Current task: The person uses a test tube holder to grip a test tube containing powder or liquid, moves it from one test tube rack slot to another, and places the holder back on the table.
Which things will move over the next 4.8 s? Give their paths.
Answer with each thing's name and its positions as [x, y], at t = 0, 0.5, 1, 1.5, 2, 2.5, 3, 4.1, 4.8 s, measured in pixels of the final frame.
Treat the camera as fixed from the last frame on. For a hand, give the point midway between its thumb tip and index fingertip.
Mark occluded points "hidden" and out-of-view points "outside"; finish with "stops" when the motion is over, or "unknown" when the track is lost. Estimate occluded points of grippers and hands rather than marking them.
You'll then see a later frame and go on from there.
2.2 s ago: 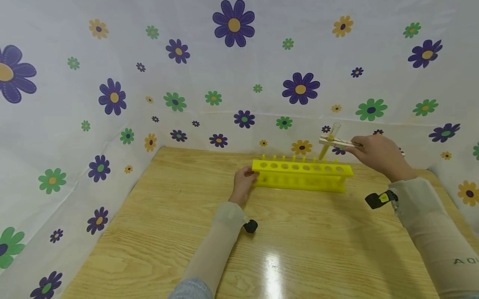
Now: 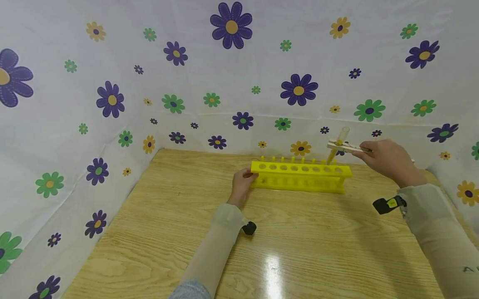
glass test tube with yellow contents: [337, 146] [338, 148] [336, 152] [335, 156] [333, 158] [333, 158] [333, 160] [331, 164] [330, 166]
wooden test tube holder: [358, 151] [358, 153] [357, 156] [355, 159] [353, 162] [353, 162] [353, 164] [351, 169] [349, 172]
right hand: [341, 155] [341, 156] [339, 159] [337, 163] [336, 167] [336, 168] [336, 168] [334, 174] [333, 177]

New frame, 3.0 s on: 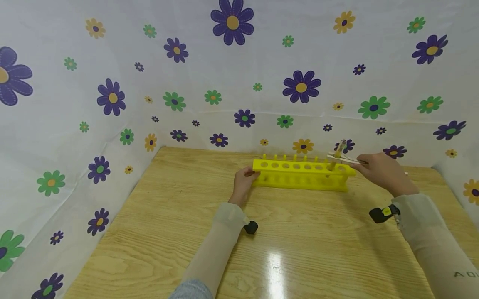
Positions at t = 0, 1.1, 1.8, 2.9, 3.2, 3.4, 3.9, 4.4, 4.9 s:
glass test tube with yellow contents: [336, 158] [334, 162] [332, 164] stops
wooden test tube holder: [356, 162] [354, 167] [352, 171] stops
right hand: [339, 167] [337, 172] [336, 175] stops

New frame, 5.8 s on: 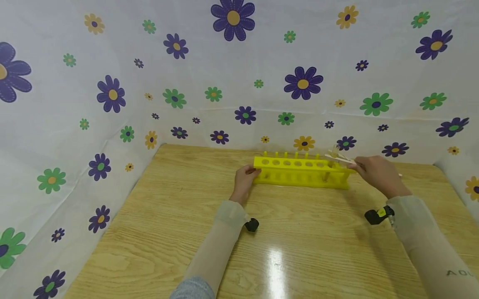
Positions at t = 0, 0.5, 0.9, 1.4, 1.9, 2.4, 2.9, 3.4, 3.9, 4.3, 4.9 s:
wooden test tube holder: [353, 163] [354, 158] [354, 155] [356, 153] [357, 152] [358, 152] [361, 155] [360, 160] [360, 168] [361, 174] [363, 179]
right hand: [338, 169] [340, 165] [340, 163] [341, 161] [343, 159] [343, 160] [345, 162] [345, 166] [344, 173] [344, 179] [343, 180]

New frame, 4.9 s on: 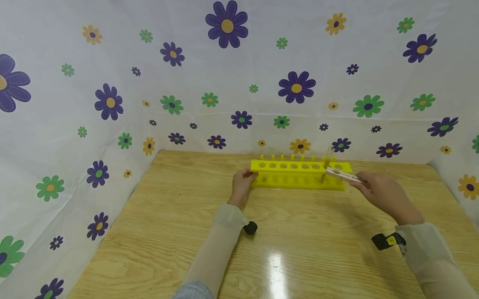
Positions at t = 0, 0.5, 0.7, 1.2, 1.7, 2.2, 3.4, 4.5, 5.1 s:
wooden test tube holder: [358, 179] [364, 181] [369, 182] [383, 186] [393, 191] [400, 194] [402, 201] stops
right hand: [339, 181] [343, 180] [349, 182] [361, 186] [370, 188] [377, 193] [382, 200] stops

